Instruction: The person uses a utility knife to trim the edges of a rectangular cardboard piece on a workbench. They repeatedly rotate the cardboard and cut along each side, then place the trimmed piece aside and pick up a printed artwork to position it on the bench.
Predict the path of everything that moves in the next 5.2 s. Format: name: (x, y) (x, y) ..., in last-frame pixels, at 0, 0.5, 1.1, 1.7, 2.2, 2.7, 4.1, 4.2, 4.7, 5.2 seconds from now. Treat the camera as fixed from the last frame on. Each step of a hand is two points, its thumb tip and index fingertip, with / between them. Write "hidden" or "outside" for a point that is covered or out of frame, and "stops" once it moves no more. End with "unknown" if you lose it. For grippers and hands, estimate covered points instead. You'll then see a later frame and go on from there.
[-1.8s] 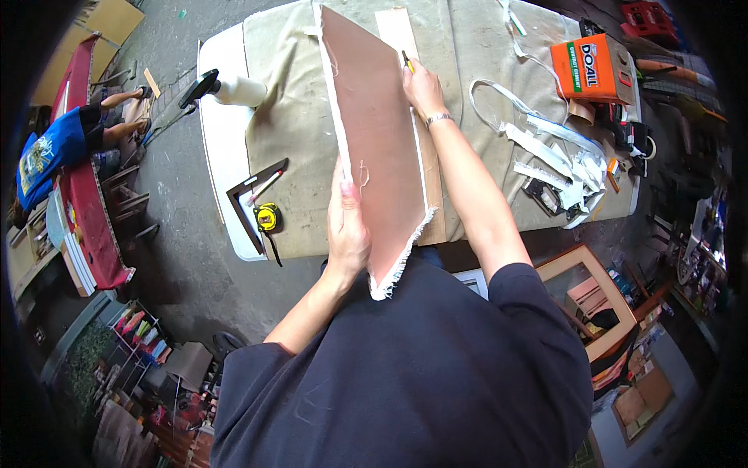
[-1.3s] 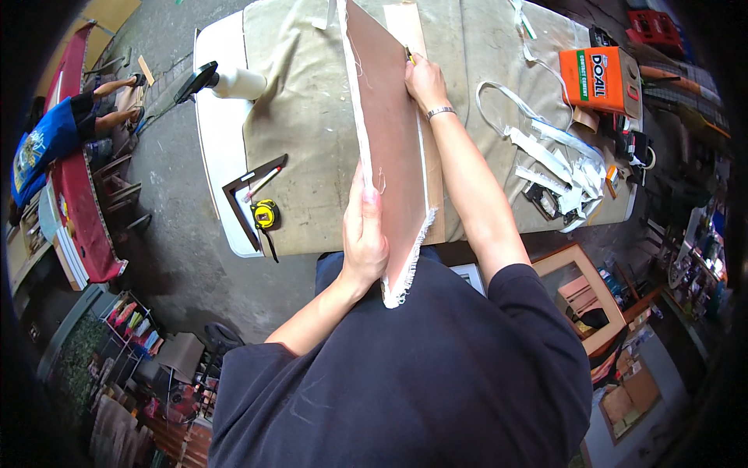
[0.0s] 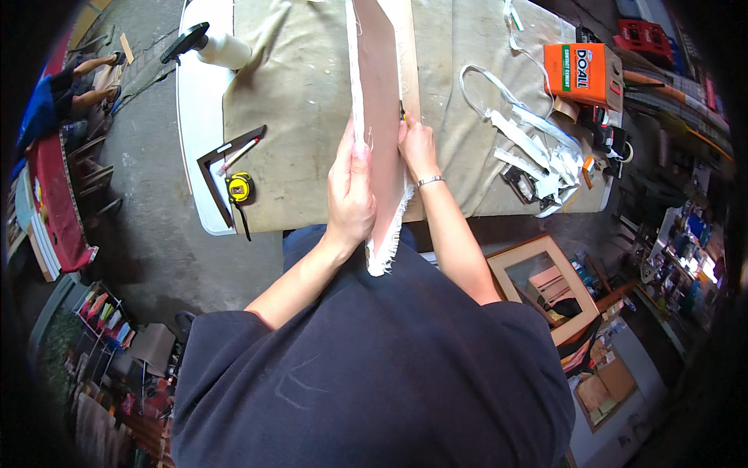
rectangular board with painted canvas front: (378, 115) (382, 123) (383, 129) (380, 119) (375, 111) (380, 110) (388, 140) (389, 139) (375, 133) (336, 122)
yellow utility knife: (402, 115) (405, 157) (406, 206) (410, 45) (400, 36) (403, 55) (407, 199) (407, 204) (424, 214) (417, 203)
thin white canvas strip: hidden hidden hidden hidden hidden hidden hidden hidden (415, 138) (410, 112)
left hand: (360, 146)/(362, 113) (362, 144)/(362, 111) (360, 143)/(362, 111) (359, 144)/(362, 114) (362, 148)/(362, 116) (368, 146)/(366, 115) (371, 143)/(372, 112) (371, 142)/(371, 109) (362, 135)/(337, 110) (269, 122)/(273, 106)
right hand: (404, 122)/(407, 114) (406, 167)/(409, 156) (406, 218)/(411, 205) (407, 50)/(409, 44) (400, 41)/(401, 40) (401, 59)/(403, 56) (407, 212)/(410, 200) (406, 219)/(410, 206) (412, 215)/(421, 209) (413, 187)/(411, 185)

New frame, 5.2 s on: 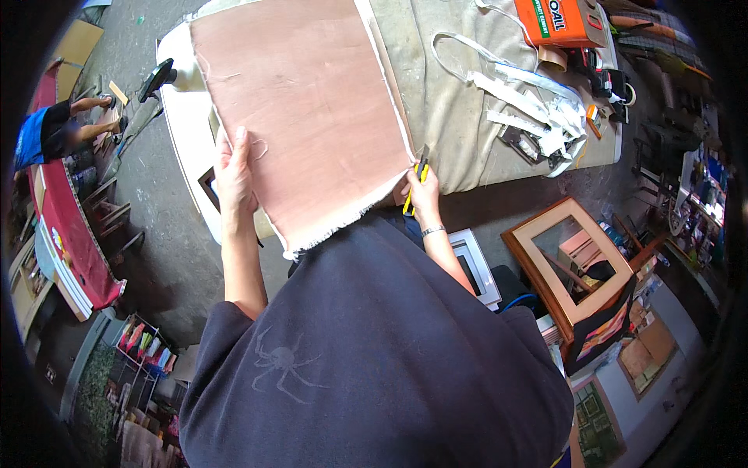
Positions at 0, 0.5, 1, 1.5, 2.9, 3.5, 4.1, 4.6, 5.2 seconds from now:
rectangular board with painted canvas front: (306, 117) (292, 116) (281, 126) (273, 121) (244, 98) (288, 105) (308, 100) (315, 91) (301, 90)
yellow utility knife: (417, 183) (440, 166) (497, 158) (585, 134) (575, 131) (396, 123) (403, 110) (372, 38) (374, 44)
thin white canvas strip: (392, 94) (400, 131) (431, 91) (523, 111) hidden hidden hidden hidden hidden
long white canvas strip: hidden hidden hidden hidden hidden (233, 246) (255, 273) (292, 274) (277, 267)
left hand: (242, 131)/(246, 116) (221, 138)/(225, 124) (216, 150)/(217, 135) (198, 160)/(196, 140) (235, 185)/(204, 170) (316, 201)/(286, 178) (271, 155)/(223, 96) (317, 146)/(260, 76) (306, 151)/(253, 82)
right hand: (409, 168)/(408, 165) (426, 151)/(426, 153) (490, 138)/(489, 139) (580, 120)/(578, 122) (565, 124)/(569, 129) (386, 123)/(395, 119) (394, 104)/(406, 100) (372, 43)/(374, 38) (371, 47)/(375, 48)

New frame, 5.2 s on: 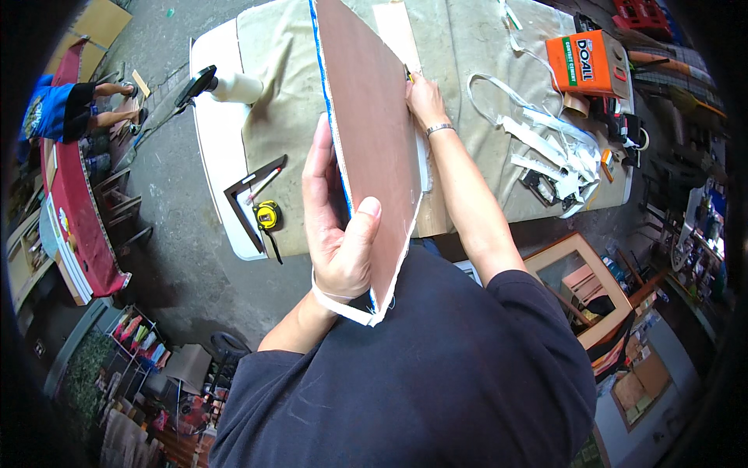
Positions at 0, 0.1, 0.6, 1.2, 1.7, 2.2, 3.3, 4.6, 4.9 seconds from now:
rectangular board with painted canvas front: (374, 143) (372, 143) (363, 147) (368, 163) (374, 165) (372, 163) (356, 165) (345, 166) (332, 162)
yellow utility knife: (411, 77) (411, 78) (415, 111) (422, 161) (425, 208) (417, 81) (420, 139) (452, 174) (495, 190)
frayed white canvas strip: hidden hidden hidden (404, 133) (417, 154) (423, 185) (392, 129) (430, 137) (451, 140)
long white canvas strip: (341, 309) (339, 308) (332, 305) (336, 305) (341, 307) (339, 307) (323, 303) (300, 310) (286, 305)
left hand: (375, 204)/(323, 124) (374, 204)/(322, 123) (368, 202)/(320, 122) (367, 201)/(317, 121) (373, 201)/(320, 120) (369, 199)/(317, 117) (348, 198)/(304, 124) (315, 205)/(264, 139) (294, 199)/(247, 137)
right hand: (409, 81)/(412, 82) (409, 81)/(412, 82) (415, 115)/(417, 108) (422, 168)/(425, 159) (427, 215)/(431, 203) (416, 88)/(419, 83) (420, 144)/(422, 136) (441, 172)/(449, 170) (494, 175)/(497, 175)

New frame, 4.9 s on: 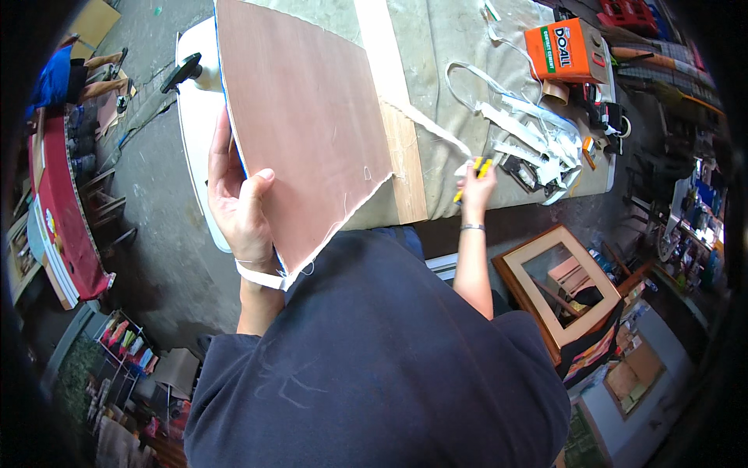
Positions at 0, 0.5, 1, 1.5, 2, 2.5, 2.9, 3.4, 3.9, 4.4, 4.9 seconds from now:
rectangular board with painted canvas front: (307, 131) (307, 118) (292, 75) (310, 114) (418, 39) (355, 110) (363, 111) (360, 100) (357, 99) (354, 100) (356, 106)
yellow utility knife: (476, 175) (482, 192) (454, 100) (474, 51) (499, 173) (499, 178) (473, 137) (385, 37) (382, 37) (391, 76) (401, 124)
frayed white canvas strip: (430, 126) (531, 137) hidden hidden hidden hidden hidden hidden hidden hidden hidden
long white canvas strip: (259, 277) (264, 278) (361, 275) (460, 222) (481, 183) (443, 181) (453, 185) (418, 173) (408, 167) (404, 175) (442, 171)
left hand: (269, 167)/(226, 110) (256, 178)/(210, 120) (357, 264)/(348, 227) (79, 335)/(114, 192) (294, 34)/(292, 15) (306, 137)/(305, 119) (342, 146)/(339, 128) (344, 136)/(346, 109) (346, 141)/(345, 113) (341, 136)/(343, 109) (343, 134)/(345, 107)
right hand: (474, 161)/(478, 160) (492, 171)/(486, 173) (449, 79)/(437, 73) (466, 33)/(457, 36) (518, 165)/(479, 157) (486, 180)/(489, 180) (469, 133)/(473, 124) (382, 40)/(386, 38) (383, 43)/(384, 40) (391, 80)/(394, 74) (401, 129)/(402, 119)

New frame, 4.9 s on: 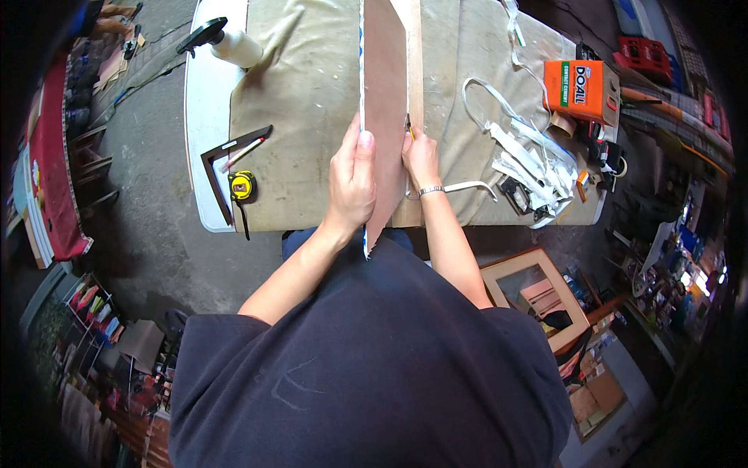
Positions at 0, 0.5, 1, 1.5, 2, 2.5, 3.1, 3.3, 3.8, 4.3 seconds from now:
rectangular board with painted canvas front: (383, 108) (387, 114) (393, 122) (392, 112) (387, 103) (384, 107) (390, 118) (390, 119) (392, 124) (379, 123)
yellow utility knife: (410, 129) (409, 175) (407, 214) (421, 45) (409, 40) (408, 44) (409, 128) (408, 148) (407, 190) (419, 210)
long white canvas strip: (456, 187) (459, 194) (455, 203) (430, 202) (418, 192) (420, 193) (459, 201) (459, 205) stops
right hand: (409, 134)/(412, 124) (409, 181)/(412, 171) (407, 223)/(412, 209) (416, 52)/(418, 49) (409, 44)/(411, 40) (408, 49)/(410, 46) (410, 135)/(411, 129) (409, 156)/(412, 147) (407, 200)/(411, 188) (405, 214)/(421, 198)

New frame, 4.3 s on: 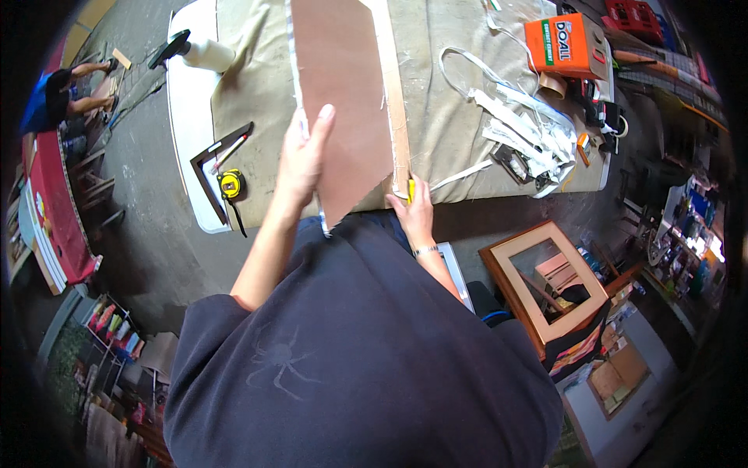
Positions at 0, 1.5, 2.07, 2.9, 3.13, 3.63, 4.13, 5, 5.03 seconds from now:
rectangular board with painted canvas front: (344, 99) (378, 76) (402, 81) (432, 95) (441, 98) (425, 94) (400, 65) (380, 110) (383, 108)
yellow utility knife: (410, 188) (581, 143) (576, 137) (556, 97) (559, 77) (554, 90) (552, 87) (516, 134) (516, 134)
long white canvas strip: (446, 180) (556, 117) (553, 115) (587, 136) (587, 136) (587, 136) hidden hidden hidden
left hand: (324, 111)/(325, 96) (285, 136)/(286, 125) (312, 137)/(301, 116) (352, 158)/(343, 135) (364, 162)/(354, 134) (348, 160)/(342, 134) (331, 164)/(325, 145) (295, 135)/(286, 142) (295, 128)/(291, 138)
right hand: (396, 194)/(411, 175) (580, 134)/(582, 136) (577, 130)/(574, 131) (559, 80)/(547, 82) (560, 58)/(550, 61) (553, 69)/(544, 71) (546, 82)/(550, 84) (442, 122)/(458, 126) (445, 122)/(460, 126)

